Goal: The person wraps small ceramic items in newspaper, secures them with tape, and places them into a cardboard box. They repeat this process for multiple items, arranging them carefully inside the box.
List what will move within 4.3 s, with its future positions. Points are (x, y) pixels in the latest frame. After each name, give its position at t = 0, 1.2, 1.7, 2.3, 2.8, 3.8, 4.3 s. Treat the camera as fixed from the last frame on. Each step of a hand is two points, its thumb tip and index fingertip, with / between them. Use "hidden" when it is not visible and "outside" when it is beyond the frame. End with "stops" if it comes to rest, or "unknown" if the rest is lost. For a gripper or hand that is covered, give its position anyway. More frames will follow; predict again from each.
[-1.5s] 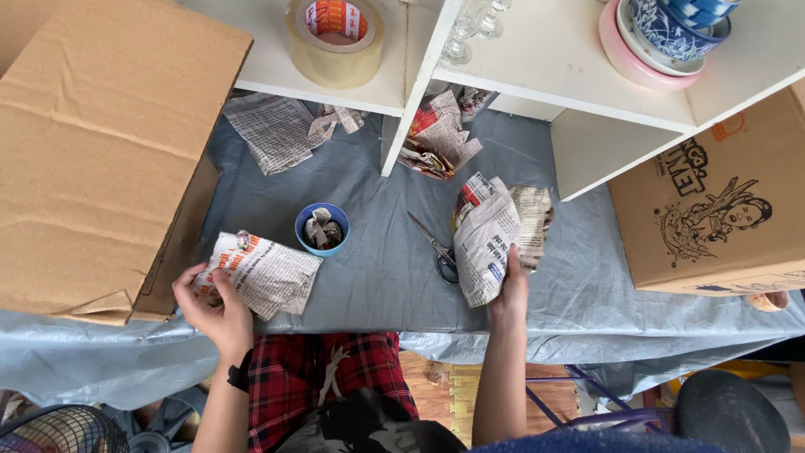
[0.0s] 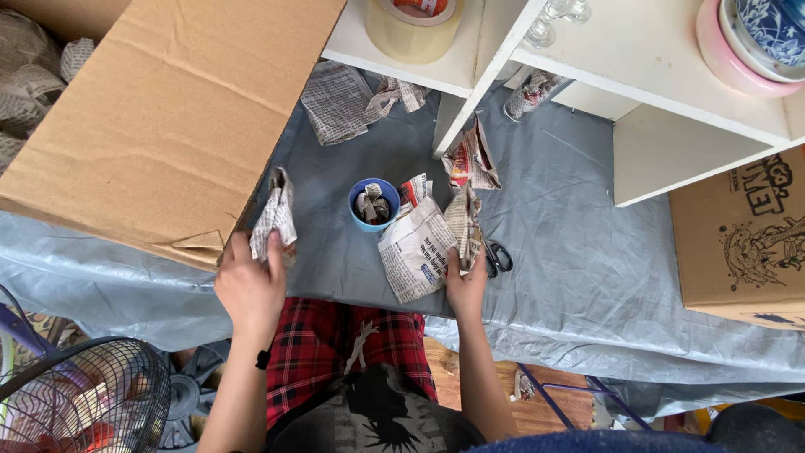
blue cup stuffed with paper: (374, 204) (374, 204) (374, 204) (374, 204) (418, 192) (394, 243) (403, 255)
large newspaper sheet with orange lettering: (274, 220) (314, 250) (318, 254) (307, 252) (324, 260) (368, 246) (383, 241)
newspaper sheet with blue logo and portrait: (416, 245) (454, 247) (446, 245) (547, 216) stops
yellowed newspaper sheet with red stripe: (464, 226) (555, 222) (573, 227) stops
left hand: (274, 243)/(257, 247) (269, 273)/(277, 244) (306, 293)/(295, 271) (266, 251)/(262, 250) (265, 247)/(256, 227) (332, 295)/(317, 264) (373, 281)/(345, 225)
right hand: (452, 252)/(463, 243) (567, 235)/(599, 229) (459, 268)/(461, 255) (474, 227)/(495, 208) (403, 205)/(428, 179) (378, 260)/(394, 223) (401, 276)/(408, 244)

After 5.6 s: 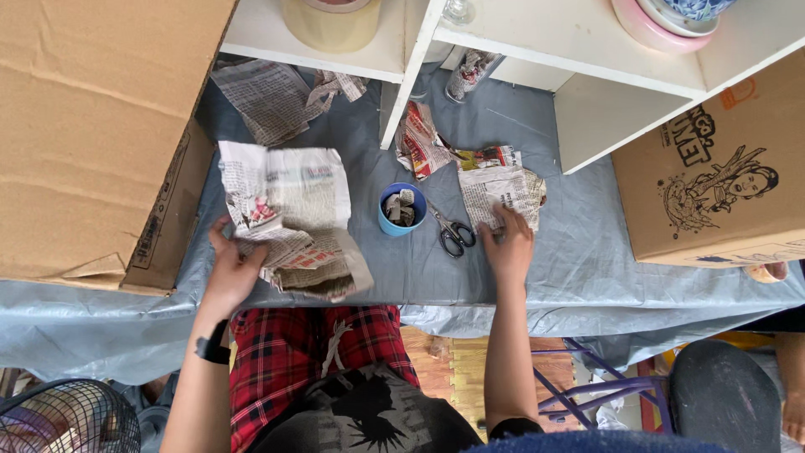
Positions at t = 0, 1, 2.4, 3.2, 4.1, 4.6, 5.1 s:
large newspaper sheet with orange lettering: (292, 219) (314, 162) stops
newspaper sheet with blue logo and portrait: (496, 193) (293, 243) (307, 251) (274, 246) (311, 223) (288, 236) (288, 236)
left hand: (268, 243)/(234, 211) (275, 262)/(244, 229) (310, 268)/(293, 241) (276, 279)/(282, 270) (325, 254)/(329, 207) (353, 279)/(322, 218) (336, 266)/(287, 209)
right hand: (488, 224)/(505, 209) (325, 269)/(327, 266) (329, 229)/(325, 227) (328, 178)/(313, 160) (319, 272)/(313, 214) (424, 284)/(415, 273) (526, 207)/(533, 213)

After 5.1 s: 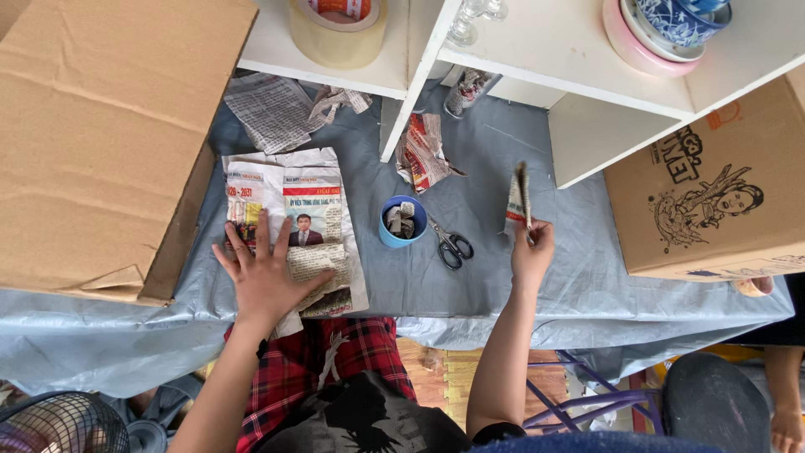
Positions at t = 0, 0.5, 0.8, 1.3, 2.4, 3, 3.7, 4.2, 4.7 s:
blue cup stuffed with paper: (402, 221) (402, 221) (402, 221) (402, 221) (397, 211) (317, 264) (320, 272) hidden hidden
newspaper sheet with blue logo and portrait: (289, 233) (289, 233) (289, 233) (289, 233) (289, 233) (289, 233) (314, 227) (307, 231) (307, 212)
yellowed newspaper sheet with red stripe: (519, 201) (302, 168) (288, 210) (300, 242) (297, 239) (297, 239) (292, 234) (287, 227) (287, 215)
left hand: (333, 278)/(285, 220) (335, 279)/(290, 219) (307, 254)/(303, 240) (251, 192)/(271, 185) (346, 268)/(298, 199) (321, 300)/(279, 223) (299, 302)/(325, 278) (326, 283)/(323, 245) (291, 244)/(263, 209)
right hand: (520, 220)/(528, 227) (302, 230)/(306, 231) (306, 241)/(310, 237) (320, 327)/(335, 323) (375, 229)/(403, 196) (330, 289)/(327, 238) (331, 293)/(324, 247) (325, 309)/(325, 243) (320, 265)/(306, 230)

